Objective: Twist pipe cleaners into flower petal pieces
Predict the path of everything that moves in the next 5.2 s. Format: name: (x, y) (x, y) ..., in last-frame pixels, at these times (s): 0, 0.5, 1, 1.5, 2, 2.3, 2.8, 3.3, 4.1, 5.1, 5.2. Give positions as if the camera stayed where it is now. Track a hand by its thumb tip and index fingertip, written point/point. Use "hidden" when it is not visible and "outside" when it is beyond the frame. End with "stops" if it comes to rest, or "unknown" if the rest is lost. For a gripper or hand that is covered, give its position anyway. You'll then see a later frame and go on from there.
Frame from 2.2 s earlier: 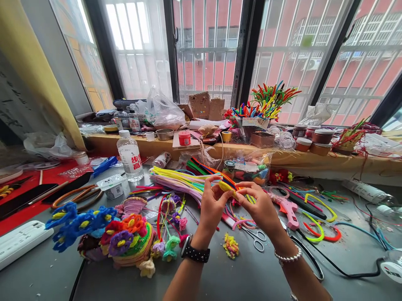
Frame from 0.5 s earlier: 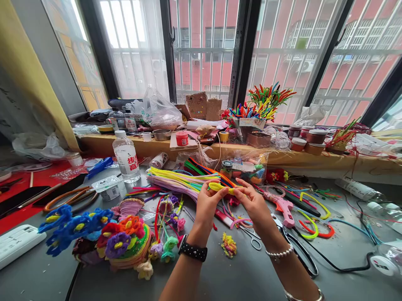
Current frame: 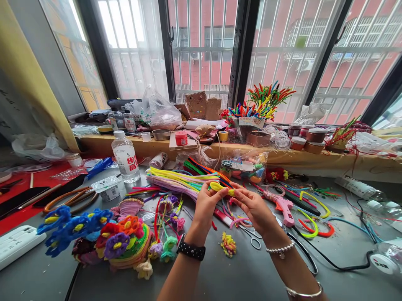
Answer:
yellow pipe cleaner petal: (222, 189) (221, 188) (222, 189) (225, 187) (236, 194) (235, 195) (238, 196) (242, 197) (241, 198) (240, 192) (241, 191)
left hand: (228, 188)/(218, 182) (226, 187)/(218, 181) (227, 189)/(217, 177) (225, 186)/(222, 184) (239, 201)/(239, 204) (239, 200)/(237, 205) (242, 201)/(237, 210) (243, 204)/(242, 214) (246, 205)/(244, 207) (235, 196)/(234, 196) (236, 196)/(233, 196)
right hand: (235, 191)/(230, 194) (235, 191)/(229, 192) (236, 192)/(230, 190) (234, 196)/(230, 195) (240, 190)/(239, 195) (240, 189)/(245, 200) (241, 192)/(249, 205) (246, 191)/(252, 204) (244, 194)/(249, 206) (250, 190)/(249, 195) (247, 192)/(246, 194)

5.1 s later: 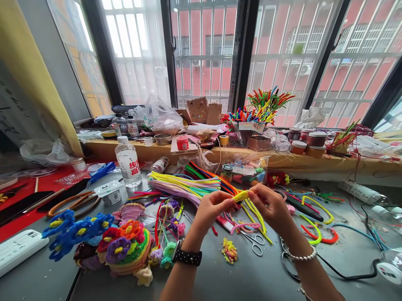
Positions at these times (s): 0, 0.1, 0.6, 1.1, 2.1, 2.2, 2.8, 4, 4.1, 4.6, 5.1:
yellow pipe cleaner petal: (241, 196) (241, 196) (230, 192) (227, 191) (231, 189) (230, 190) (232, 194) (233, 195) (233, 195) (237, 196) (242, 199)
left hand: (235, 200)/(234, 201) (236, 201)/(234, 201) (234, 197)/(233, 196) (232, 195)/(233, 199) (234, 197)/(234, 198) (234, 197)/(234, 197) (234, 201)/(235, 196) (236, 202)/(234, 200) (236, 200)/(234, 199) (243, 209)/(241, 209) (246, 213)/(242, 215)
right hand: (250, 194)/(249, 200) (247, 196)/(247, 199) (238, 196)/(239, 206) (232, 201)/(237, 215) (233, 200)/(235, 207) (233, 199)/(235, 206) (236, 204)/(236, 210) (235, 200)/(233, 200) (236, 200)/(234, 199) (237, 200)/(237, 200) (239, 199)/(238, 200)

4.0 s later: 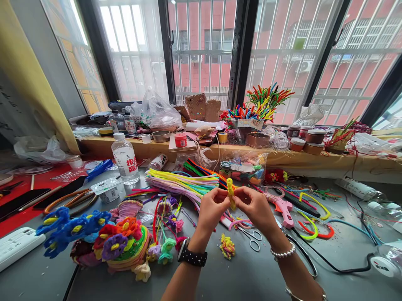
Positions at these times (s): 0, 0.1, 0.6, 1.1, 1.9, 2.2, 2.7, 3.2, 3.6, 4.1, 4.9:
yellow pipe cleaner petal: (231, 192) (231, 192) (235, 193) (240, 196) (240, 192) (241, 193) (229, 192) (222, 193) (231, 222) (226, 216) (230, 203)
left hand: (234, 198)/(232, 197) (233, 197)/(232, 196) (241, 206)/(238, 205) (243, 210)/(239, 212) (242, 200)/(237, 206) (241, 202)/(234, 208) (228, 192)/(227, 193) (224, 190)/(222, 192) (237, 213)/(231, 218) (231, 226)/(227, 218) (223, 206)/(224, 209)
right hand: (232, 197)/(231, 197) (233, 196)/(231, 196) (235, 197)/(235, 197) (237, 196)/(236, 197) (234, 197)/(232, 197) (234, 196)/(233, 198) (239, 194)/(237, 195) (225, 204)/(226, 212) (229, 202)/(229, 204) (228, 207)/(229, 210) (235, 195)/(235, 203)

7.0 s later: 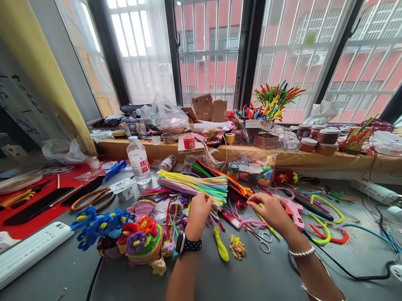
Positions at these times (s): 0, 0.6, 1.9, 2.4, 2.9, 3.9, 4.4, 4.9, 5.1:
long yellow pipe cleaner: hidden hidden hidden hidden (221, 192) (245, 186) (256, 192) (255, 189) (246, 195)
left hand: (209, 200)/(211, 200) (210, 205)/(209, 193) (210, 203)/(210, 198) (211, 204)/(213, 206) (211, 203)/(213, 208) (212, 182)/(217, 186) (231, 188)/(232, 192) (231, 190)/(228, 188) (231, 190)/(227, 184)
right hand: (250, 203)/(247, 205) (265, 221)/(261, 223) (217, 200)/(216, 203) (220, 197)/(219, 197) (247, 195)/(247, 198) (281, 178)/(282, 174) (266, 180)/(261, 184) (257, 186)/(252, 193) (253, 191)/(251, 197)

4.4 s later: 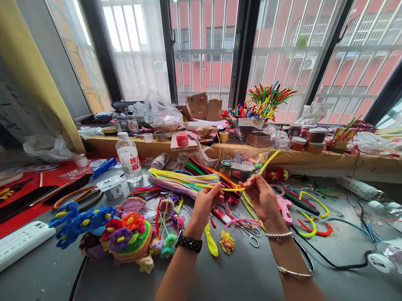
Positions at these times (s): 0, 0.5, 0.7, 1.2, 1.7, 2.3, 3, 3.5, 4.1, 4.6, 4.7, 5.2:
long yellow pipe cleaner: (245, 188) (244, 185) (236, 192) (236, 192) (237, 193) (230, 192) (228, 188) (238, 191) (234, 208) (228, 217) (227, 215) (227, 200)
left hand: (221, 184)/(222, 189) (221, 186)/(219, 184) (221, 186)/(218, 181) (221, 187)/(219, 184) (222, 188)/(219, 188) (217, 186)/(213, 187) (213, 185)/(211, 186) (224, 200)/(224, 202) (229, 198)/(233, 198) (238, 213)/(239, 220) (237, 212)/(238, 217) (235, 204)/(235, 208)
right hand: (255, 176)/(251, 180) (247, 182)/(242, 189) (243, 188)/(241, 193) (246, 189)/(245, 194) (245, 188)/(244, 192) (236, 199)/(232, 191) (243, 193)/(238, 192) (260, 180)/(255, 179) (246, 184)/(245, 191) (241, 186)/(240, 191) (242, 184)/(241, 188) (233, 189)/(232, 189)

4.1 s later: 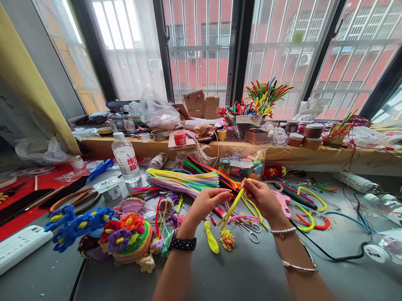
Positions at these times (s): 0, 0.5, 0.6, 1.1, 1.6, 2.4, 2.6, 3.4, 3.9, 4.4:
long yellow pipe cleaner: (234, 205) (228, 215) (227, 213) (227, 197) (234, 185) (239, 185) (239, 185) (235, 189) (228, 192) (228, 193)
left hand: (228, 195)/(233, 195) (237, 210)/(238, 217) (236, 209)/(238, 214) (234, 201)/(234, 205) (230, 197)/(231, 199) (229, 194)/(230, 197) (225, 191)/(227, 192) (224, 189)/(222, 186) (223, 191)/(225, 181) (225, 191)/(227, 188)
right hand: (245, 181)/(244, 189) (240, 183)/(240, 188) (241, 181)/(240, 186) (232, 187)/(231, 187) (238, 182)/(237, 182) (245, 180)/(242, 179) (244, 180)/(242, 180) (238, 184)/(236, 182) (234, 190)/(233, 195) (234, 192)/(235, 199)

